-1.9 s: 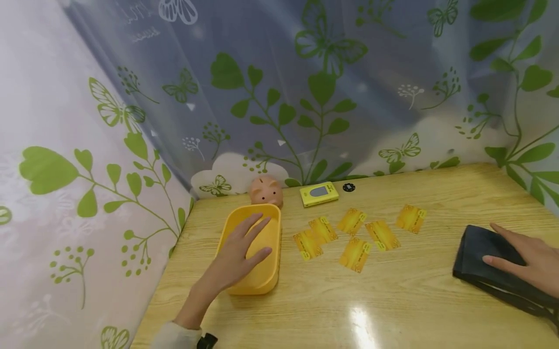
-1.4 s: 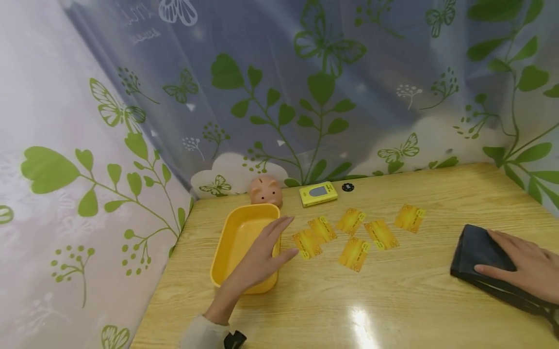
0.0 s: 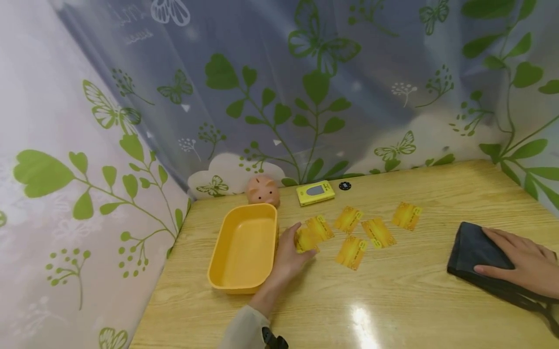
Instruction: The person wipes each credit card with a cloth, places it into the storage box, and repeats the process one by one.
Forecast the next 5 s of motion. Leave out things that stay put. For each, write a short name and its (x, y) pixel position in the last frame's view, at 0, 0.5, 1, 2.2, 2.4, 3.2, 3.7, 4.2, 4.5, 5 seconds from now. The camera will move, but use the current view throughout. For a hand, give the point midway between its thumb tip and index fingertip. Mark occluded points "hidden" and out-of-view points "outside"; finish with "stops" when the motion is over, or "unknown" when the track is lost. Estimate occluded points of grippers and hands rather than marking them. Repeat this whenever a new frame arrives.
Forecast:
yellow credit card: (306, 240) (307, 240) (309, 243) (314, 245) (313, 245) (309, 247) (306, 248) (310, 249) (312, 238) (314, 227)
dark folded cloth: (496, 266) (496, 266) (496, 266) (492, 266) (493, 266) (493, 258) (488, 248) (486, 243) (475, 243) (464, 233)
left hand: (306, 232) (304, 234) (306, 236) (306, 243) (306, 242) (302, 241) (305, 249) (308, 243) (309, 234) (310, 222)
right hand: (472, 239) (472, 239) (471, 239) (455, 243) (454, 243) (464, 242) (459, 230) (458, 214) (449, 213) (445, 202)

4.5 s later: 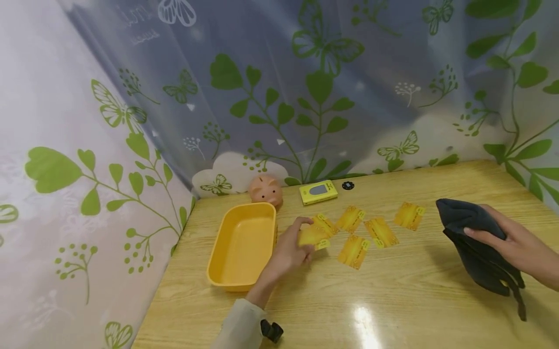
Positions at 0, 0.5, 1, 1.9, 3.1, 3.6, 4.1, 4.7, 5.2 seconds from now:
yellow credit card: (314, 237) (317, 225) (320, 211) (328, 207) (328, 210) (328, 211) (333, 209) (323, 210) hidden
dark folded cloth: (478, 243) (467, 233) (442, 224) (374, 222) (350, 229) (361, 224) (382, 219) (352, 225) (340, 228)
left hand: (312, 232) (313, 220) (317, 210) (324, 205) stops
right hand: (452, 212) (449, 202) (424, 197) (360, 208) (333, 213) (347, 209) (367, 203) (337, 209) (326, 212)

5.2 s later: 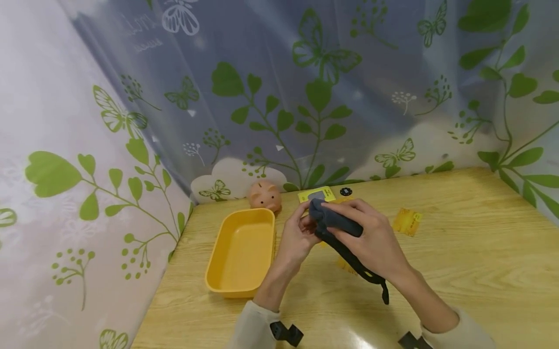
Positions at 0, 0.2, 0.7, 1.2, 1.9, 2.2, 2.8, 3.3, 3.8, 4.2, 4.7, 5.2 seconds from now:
yellow credit card: hidden hidden hidden hidden (327, 212) (325, 212) (318, 212) (313, 212) (317, 207) stops
dark folded cloth: (340, 232) (340, 231) (341, 232) (343, 231) (369, 216) (364, 217) (334, 231) (343, 230) (359, 220) (368, 214) stops
left hand: (323, 213) (322, 213) (320, 214) (321, 212) (318, 212) (317, 211) (319, 212) (314, 210) (310, 207) (307, 207) (309, 206) (304, 204)
right hand: (325, 216) (326, 216) (327, 217) (328, 217) (354, 201) (349, 201) (322, 219) (329, 216) (346, 204) (354, 198) stops

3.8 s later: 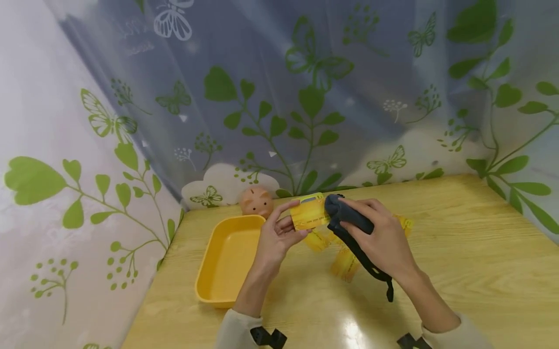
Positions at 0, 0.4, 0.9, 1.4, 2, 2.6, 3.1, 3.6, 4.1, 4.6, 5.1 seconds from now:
yellow credit card: (310, 213) (311, 211) (314, 213) (310, 211) (304, 209) (302, 210) (308, 209) (322, 212) (327, 214) (313, 217) (319, 217)
dark folded cloth: (352, 227) (361, 221) (362, 223) (363, 221) (364, 222) (364, 220) (355, 223) (325, 245) (327, 246) (338, 236) (362, 223)
left hand: (303, 214) (300, 214) (302, 212) (297, 210) (294, 213) (290, 209) (301, 213) (310, 216) (316, 219) (314, 218) (311, 216)
right hand: (339, 210) (347, 205) (348, 202) (349, 202) (350, 201) (351, 200) (341, 205) (311, 230) (313, 229) (325, 219) (348, 205)

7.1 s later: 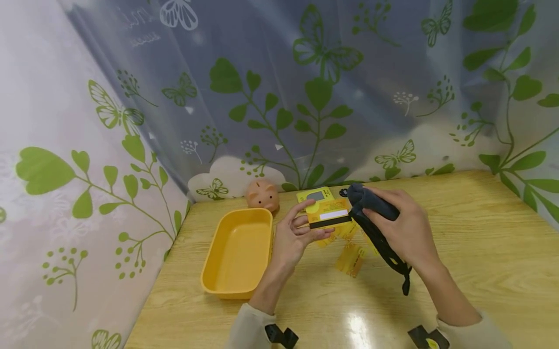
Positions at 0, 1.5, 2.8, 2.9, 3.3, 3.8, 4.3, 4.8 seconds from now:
yellow credit card: (328, 213) (319, 215) (295, 203) (286, 205) (248, 215) (240, 231) (248, 241) (252, 245)
dark folded cloth: (374, 218) (345, 233) (385, 217) (391, 216) (422, 222) (435, 231) (438, 240) (438, 242)
left hand: (318, 212) (319, 214) (288, 204) (280, 204) (245, 212) (236, 227) (242, 234) (244, 237)
right hand: (360, 199) (333, 216) (371, 195) (376, 195) (405, 198) (416, 206) (420, 209) (419, 211)

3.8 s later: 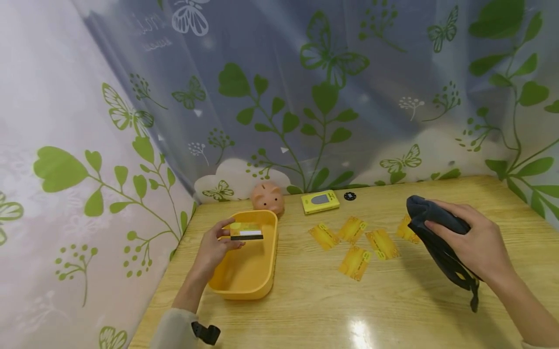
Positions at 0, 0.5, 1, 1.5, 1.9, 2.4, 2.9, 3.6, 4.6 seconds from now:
yellow credit card: (246, 231) (253, 242) (258, 245) (259, 249) stops
dark folded cloth: (440, 235) (444, 244) (444, 246) (442, 247) (441, 247) (439, 250) (432, 253) (423, 253) (420, 252)
left hand: (241, 228) (247, 235) (249, 238) (250, 241) (249, 240) (260, 227) (284, 223) (330, 245) (350, 258)
right hand: (422, 210) (425, 213) (424, 215) (424, 216) (423, 217) (420, 219) (414, 223) (406, 223) (404, 224)

